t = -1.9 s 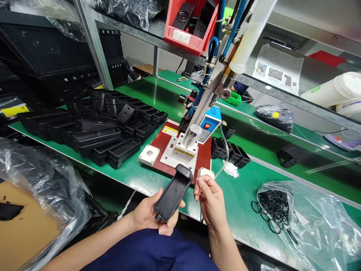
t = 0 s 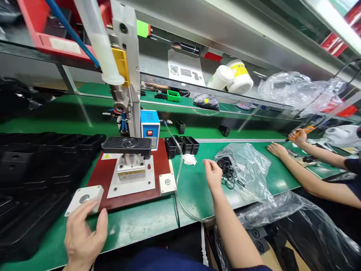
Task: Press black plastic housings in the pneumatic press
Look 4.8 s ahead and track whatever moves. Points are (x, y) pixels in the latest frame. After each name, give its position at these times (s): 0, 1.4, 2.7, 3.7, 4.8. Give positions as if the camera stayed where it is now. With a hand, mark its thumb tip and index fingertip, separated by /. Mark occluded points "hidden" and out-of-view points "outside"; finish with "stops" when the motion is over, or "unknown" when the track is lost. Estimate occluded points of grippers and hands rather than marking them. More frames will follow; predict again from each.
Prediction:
right hand: (205, 160)/(203, 161) (130, 146)/(125, 144) (169, 192)/(167, 182) (175, 179)/(174, 180) (175, 179)/(173, 180)

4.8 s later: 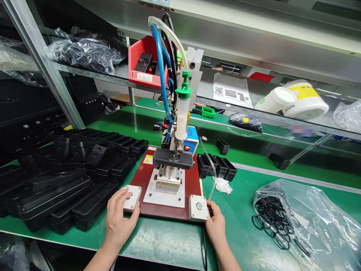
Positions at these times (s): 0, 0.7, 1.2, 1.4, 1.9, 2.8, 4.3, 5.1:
left hand: (136, 201)/(132, 194) (136, 201)/(133, 194) (136, 201)/(132, 194) (137, 201)/(133, 193) (137, 201)/(132, 193) (99, 212)/(88, 207) (103, 208)/(100, 207) (102, 205)/(106, 198)

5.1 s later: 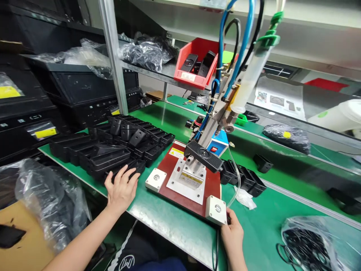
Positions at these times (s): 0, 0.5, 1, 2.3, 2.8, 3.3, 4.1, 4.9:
smooth black plastic housing shell: hidden hidden hidden hidden hidden outside (239, 255) (211, 181)
left hand: (136, 179)/(140, 174) (139, 190)/(135, 190) (151, 198)/(153, 198) (174, 218)/(178, 219) (174, 223)/(179, 224) (184, 225)/(187, 227) (211, 253)/(216, 222) (205, 170)/(205, 159)
right hand: (222, 216)/(221, 209) (229, 215)/(223, 215) (260, 240)/(257, 241) unknown

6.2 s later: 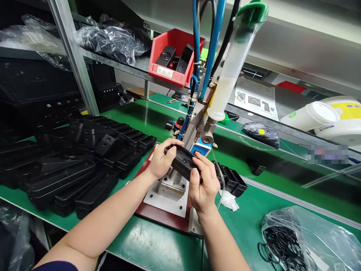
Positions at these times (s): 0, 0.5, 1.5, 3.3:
black ribbed plastic housing: (185, 157) (184, 156) (188, 157) (198, 216)
smooth black plastic housing shell: (185, 164) (182, 164) (186, 166) (215, 249)
left hand: (175, 147)/(182, 146) (175, 149)/(183, 148) (176, 146)/(182, 146) (230, 247)/(212, 227)
right hand: (194, 170)/(192, 160) (200, 170)/(191, 161) (188, 172)/(199, 154) outside

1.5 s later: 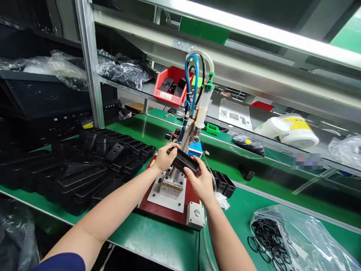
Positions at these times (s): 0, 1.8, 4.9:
black ribbed plastic housing: (184, 157) (196, 202) hidden
smooth black plastic housing shell: (184, 163) (207, 221) hidden
left hand: (176, 149)/(180, 150) (217, 219)/(205, 211) outside
right hand: (185, 167)/(193, 155) (203, 268)/(227, 240) unknown

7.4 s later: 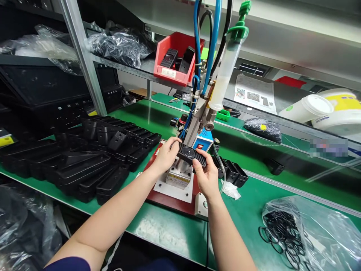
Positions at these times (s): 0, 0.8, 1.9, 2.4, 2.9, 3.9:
black rubber O-ring: hidden hidden (273, 230) (219, 166) (190, 150) (191, 152)
left hand: (178, 142)/(182, 144) (147, 181)/(148, 173) (144, 187)/(146, 184) stops
right hand: (194, 160)/(196, 150) (274, 222)/(274, 222) (275, 225)/(273, 229) (224, 174)/(222, 171) (188, 156)/(183, 155) (207, 204)/(205, 198)

